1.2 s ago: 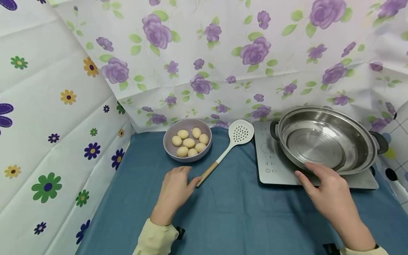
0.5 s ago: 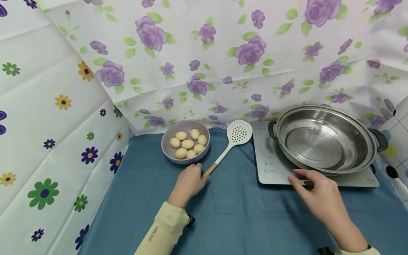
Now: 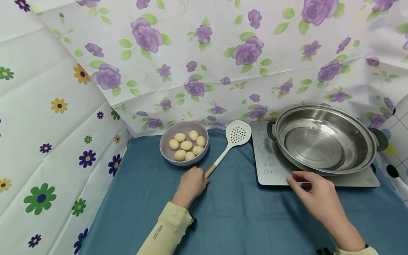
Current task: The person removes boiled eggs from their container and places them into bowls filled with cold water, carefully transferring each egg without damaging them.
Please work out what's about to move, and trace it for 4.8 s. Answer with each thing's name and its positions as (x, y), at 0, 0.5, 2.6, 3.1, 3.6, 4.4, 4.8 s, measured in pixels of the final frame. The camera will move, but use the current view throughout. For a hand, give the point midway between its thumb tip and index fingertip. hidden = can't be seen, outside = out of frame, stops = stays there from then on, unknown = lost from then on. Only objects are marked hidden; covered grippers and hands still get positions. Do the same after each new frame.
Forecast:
white slotted spoon with wooden handle: (227, 149) (227, 149) (206, 133) (193, 127) (181, 122) (166, 127) (165, 130)
left hand: (204, 179) (204, 177) (182, 163) (164, 157) (148, 150) (130, 147) (133, 150)
right hand: (284, 174) (283, 175) (379, 132) unknown

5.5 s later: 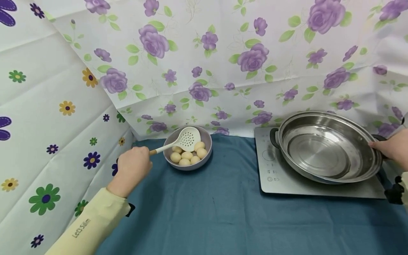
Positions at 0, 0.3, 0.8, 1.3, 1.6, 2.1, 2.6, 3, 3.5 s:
white slotted spoon with wooden handle: (175, 144) (176, 146) (181, 149) (178, 147) (176, 146) (178, 144) (190, 136) (207, 129) (233, 123)
pale brown egg: (200, 147) (204, 146) (205, 144) (201, 139) (194, 141) (195, 139) (207, 132) (225, 124) (252, 119)
left hand: (146, 159) (147, 161) (150, 162) (148, 162) (146, 162) (146, 160) (158, 153) (171, 146) (197, 139)
right hand: (385, 138) (382, 141) (381, 144) (385, 140) (386, 139) (380, 143) (379, 144) (381, 142) (383, 139)

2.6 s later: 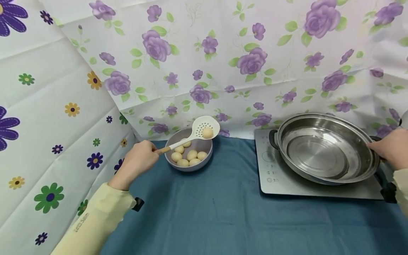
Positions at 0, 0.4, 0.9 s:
white slotted spoon with wooden handle: (191, 137) (207, 130) (232, 124)
pale brown egg: (208, 133) (225, 125) (251, 120)
left hand: (159, 153) (172, 146) (197, 140)

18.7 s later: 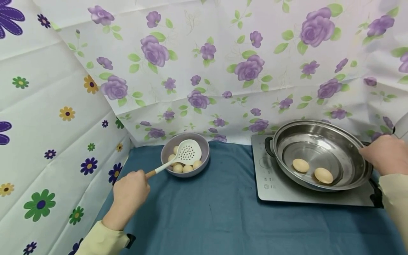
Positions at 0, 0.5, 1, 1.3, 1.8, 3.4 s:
pale brown egg: (197, 164) (197, 164) (198, 163) (199, 161) (199, 157) (198, 149)

